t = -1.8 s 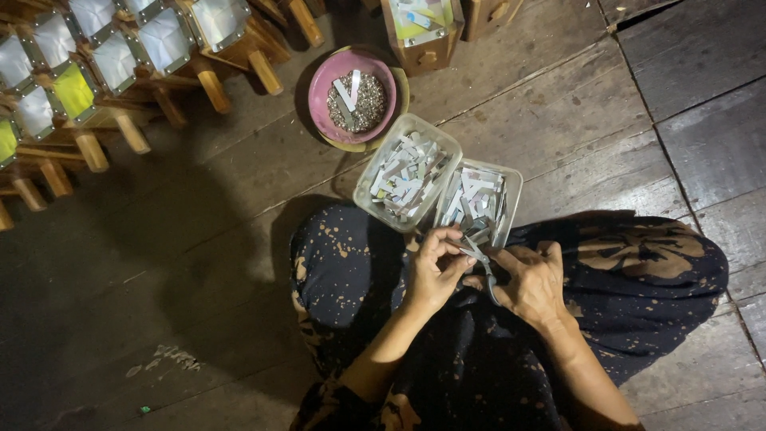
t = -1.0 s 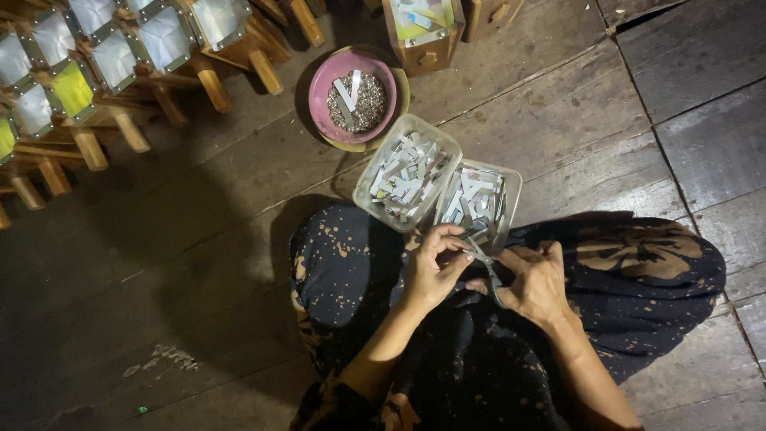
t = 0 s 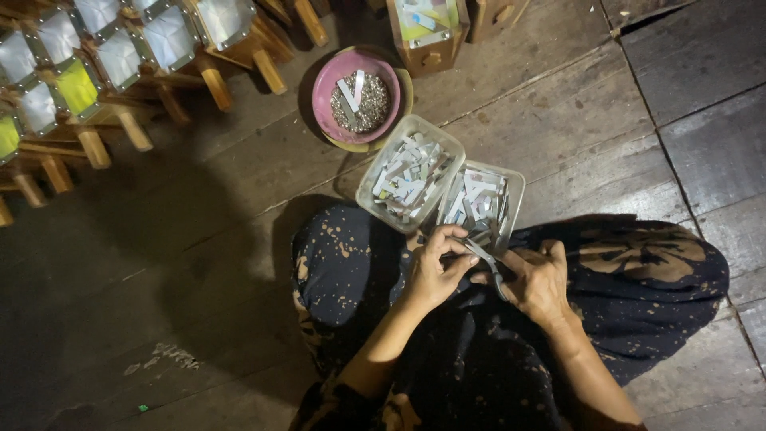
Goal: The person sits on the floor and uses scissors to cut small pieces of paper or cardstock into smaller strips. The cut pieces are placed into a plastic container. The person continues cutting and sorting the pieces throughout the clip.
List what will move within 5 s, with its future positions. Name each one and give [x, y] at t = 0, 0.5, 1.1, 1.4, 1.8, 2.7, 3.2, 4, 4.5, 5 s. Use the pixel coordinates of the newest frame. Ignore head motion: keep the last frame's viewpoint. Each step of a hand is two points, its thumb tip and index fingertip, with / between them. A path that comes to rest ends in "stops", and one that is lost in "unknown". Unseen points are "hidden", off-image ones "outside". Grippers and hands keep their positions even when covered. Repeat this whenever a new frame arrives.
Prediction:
metal scissors: [488, 260] [504, 247] [505, 249] [510, 248] [513, 244] [509, 243] [508, 244] [492, 250] stops
small grey-white strip: hidden hidden hidden hidden hidden [467, 221] [463, 240] [476, 239] stops
left hand: [477, 259]/[467, 238] [427, 202]/[417, 160] [408, 187]/[419, 153] [414, 200]/[424, 182] [472, 242]/[488, 206] [480, 230]/[485, 229] [482, 239]/[483, 232] [487, 245]/[486, 242] stops
right hand: [499, 278]/[496, 267] [502, 270]/[510, 249] [503, 272]/[510, 248] [504, 270]/[515, 245] [503, 268]/[519, 241] [497, 267]/[512, 241] [494, 267]/[511, 242] [502, 277]/[497, 253] stops

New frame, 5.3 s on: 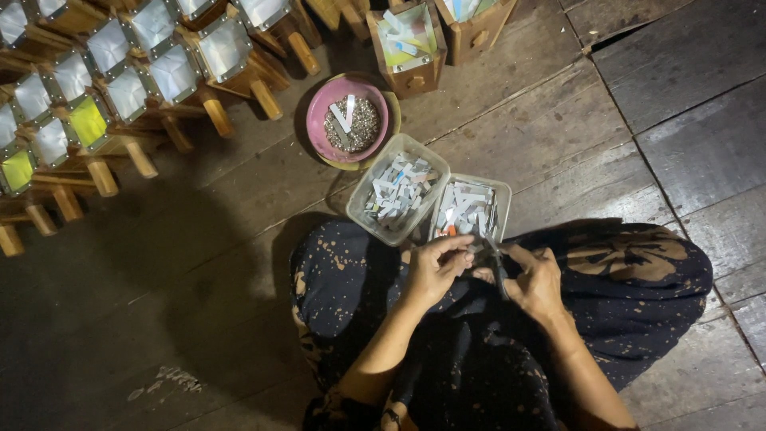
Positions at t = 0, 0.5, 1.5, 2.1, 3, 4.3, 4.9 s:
metal scissors: [497, 259] [487, 263] stops
small grey-white strip: [470, 248] [465, 245] [458, 247] [452, 243] [457, 246] [455, 243] [462, 247]
left hand: [470, 253]/[470, 241] [472, 252]/[467, 236] [469, 252]/[457, 236] [459, 245]/[456, 237] [451, 240]/[451, 229] [458, 243]/[445, 235] [471, 254]/[459, 234]
right hand: [489, 281]/[497, 255] [486, 288]/[488, 262] [477, 285]/[483, 262] [459, 285]/[472, 257] [464, 280]/[482, 259] [471, 288]/[482, 259] [492, 289]/[485, 259]

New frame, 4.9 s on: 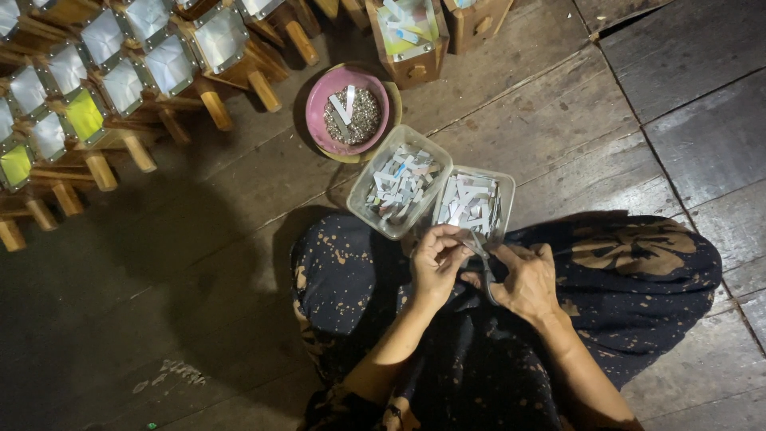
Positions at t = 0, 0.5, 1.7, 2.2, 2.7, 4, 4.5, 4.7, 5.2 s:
right hand: [492, 282]/[486, 252] [493, 283]/[490, 257] [484, 275]/[496, 249] [479, 281]/[485, 255] [491, 284]/[486, 259] [474, 281]/[484, 253] [483, 278]/[487, 257] [480, 278]/[488, 259] [475, 283]/[484, 259]

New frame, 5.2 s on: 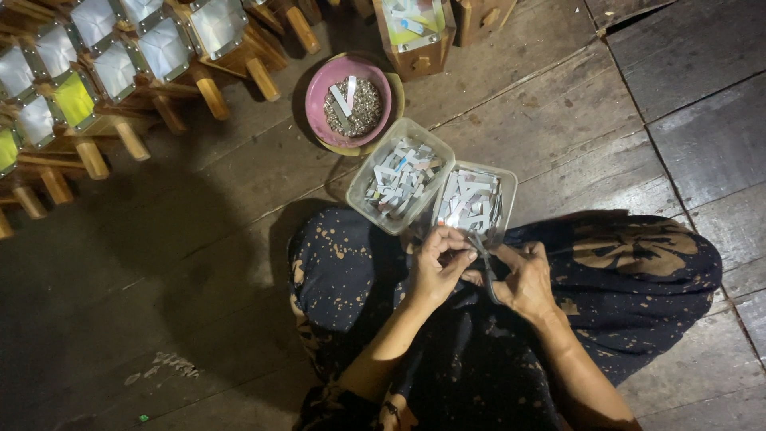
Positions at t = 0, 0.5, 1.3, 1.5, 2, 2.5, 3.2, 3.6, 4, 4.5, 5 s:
metal scissors: [485, 257] [497, 254] [511, 257] [509, 258] [508, 256] [483, 257] [483, 255] [482, 255] [494, 254] [483, 259] [482, 259]
small grey-white strip: hidden hidden hidden hidden [469, 226] [467, 243] [466, 243] [466, 242] [470, 241] [460, 242] [460, 245]
left hand: [477, 252]/[464, 239] [474, 251]/[467, 242] [434, 216]/[438, 201] [479, 239]/[475, 219] [470, 235]/[475, 220] [471, 249]/[471, 237] [479, 253]/[478, 243] [479, 253]/[474, 247] [471, 249]/[470, 236] [468, 250]/[462, 229] [468, 252]/[464, 232]
right hand: [476, 280]/[486, 256] [467, 272]/[476, 249] [480, 265]/[493, 248] [479, 266]/[490, 247] [486, 269]/[502, 250] [481, 276]/[487, 254] [480, 277]/[486, 250] [474, 281]/[486, 255] [472, 277]/[485, 251] [471, 288]/[489, 259] [487, 283]/[486, 260]

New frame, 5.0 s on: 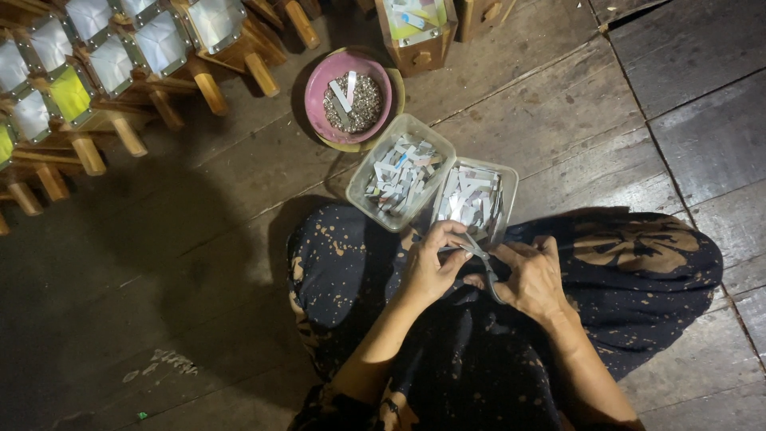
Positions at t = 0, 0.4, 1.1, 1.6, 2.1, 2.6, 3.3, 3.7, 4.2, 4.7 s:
metal scissors: [483, 257] [491, 260] [493, 256] [483, 258] [483, 257] [492, 255] [484, 260] [484, 260] [496, 251] [516, 246]
left hand: [470, 251]/[466, 230] [461, 241]/[452, 231] [461, 242]/[454, 222] [470, 249]/[459, 227] [474, 252]/[462, 232] [475, 249]/[462, 233] [470, 254]/[460, 235] [469, 256]/[459, 239] [458, 240]/[451, 233] [463, 220]/[463, 210]
right hand: [489, 281]/[487, 258] [460, 276]/[471, 252] [474, 277]/[490, 248] [477, 277]/[486, 256] [480, 281]/[487, 256] [477, 277]/[488, 249] [485, 281]/[483, 257] [494, 282]/[483, 256] [502, 273]/[498, 253] [500, 271]/[516, 240]

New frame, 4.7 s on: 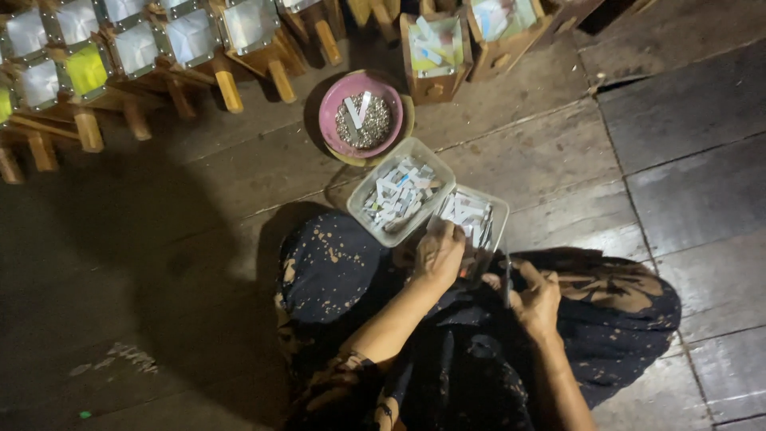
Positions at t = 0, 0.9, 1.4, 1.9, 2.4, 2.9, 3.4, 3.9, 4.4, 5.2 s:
metal scissors: [506, 271] [506, 265] [505, 268] [503, 264] [505, 265] [502, 269] [483, 272] [480, 273] [480, 273] [495, 273]
left hand: [459, 241]/[460, 232] [460, 249]/[467, 237] [468, 254]/[469, 244] [461, 252]/[474, 246] [460, 249]/[473, 247] [465, 258]/[470, 218] [479, 264]/[471, 241] [476, 268]/[468, 245] [479, 271]/[468, 250] [480, 267]/[475, 256]
right hand: [490, 292]/[506, 266] [487, 282]/[501, 263] [490, 286]/[503, 265] [488, 282]/[499, 258] [481, 280]/[494, 264] [479, 282]/[493, 266] [474, 294]/[486, 274] [475, 294]/[484, 270] [483, 297]/[485, 273] [484, 296]/[493, 270]

